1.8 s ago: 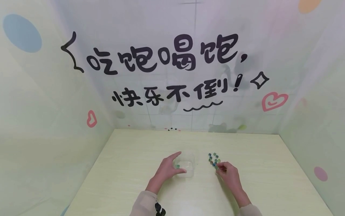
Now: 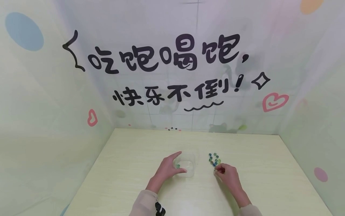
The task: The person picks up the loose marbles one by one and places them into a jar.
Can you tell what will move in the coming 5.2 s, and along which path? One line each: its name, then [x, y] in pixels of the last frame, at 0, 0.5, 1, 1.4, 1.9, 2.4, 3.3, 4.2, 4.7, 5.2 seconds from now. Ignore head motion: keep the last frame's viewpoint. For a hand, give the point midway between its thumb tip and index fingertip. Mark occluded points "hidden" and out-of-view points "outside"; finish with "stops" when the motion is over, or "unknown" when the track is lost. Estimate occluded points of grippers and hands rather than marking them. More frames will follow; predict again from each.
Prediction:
pale green glass marble: [215, 170] [211, 169] [207, 167] [205, 165] [201, 163] [197, 162] [193, 164] [188, 163] [184, 163] [184, 163]
right hand: [211, 171] [207, 169] [202, 167] [200, 165] [196, 163] [192, 162] [188, 164] [190, 164] [192, 164] [195, 163]

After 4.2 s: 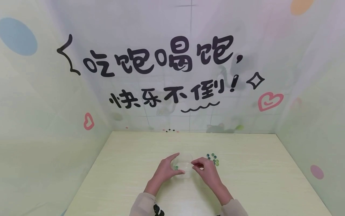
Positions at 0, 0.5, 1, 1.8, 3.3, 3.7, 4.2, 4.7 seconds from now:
right hand: [187, 165] [189, 165] [192, 164] [200, 164] [209, 168] stops

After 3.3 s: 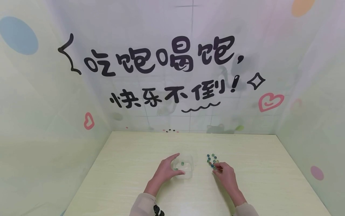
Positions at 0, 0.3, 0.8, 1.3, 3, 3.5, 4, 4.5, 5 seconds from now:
green glass marble: [215, 168] [214, 169] [214, 169] [214, 169] [209, 165] [206, 166] [204, 165] [200, 164] [197, 165]
right hand: [209, 169] [210, 170] [209, 170] [209, 171] [205, 166] [202, 165] [199, 164] [196, 164] [192, 165]

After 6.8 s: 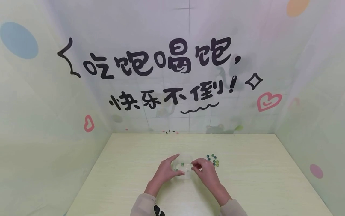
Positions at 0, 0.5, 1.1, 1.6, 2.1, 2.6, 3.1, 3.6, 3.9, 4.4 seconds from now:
green glass marble: [189, 166] [181, 165] stops
right hand: [187, 166] [190, 166] [196, 165] [202, 164] [209, 164] [213, 163] stops

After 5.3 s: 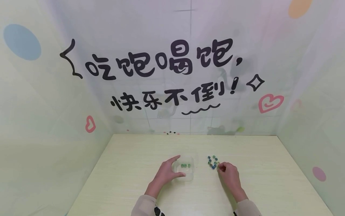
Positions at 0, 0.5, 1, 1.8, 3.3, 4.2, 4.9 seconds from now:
yellow-green glass marble: [218, 165] [218, 165] [217, 166] [215, 166] [205, 165] [197, 166] [193, 167]
right hand: [214, 169] [214, 169] [213, 168] [210, 166] [200, 165] [192, 166] [189, 167]

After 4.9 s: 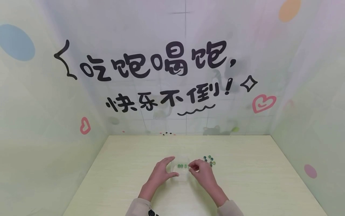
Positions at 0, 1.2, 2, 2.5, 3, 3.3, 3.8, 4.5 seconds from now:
yellow-green glass marble: [189, 167] [180, 169] stops
right hand: [185, 168] [185, 169] [191, 169] [195, 168] [201, 166] [205, 165] [210, 163] [212, 162]

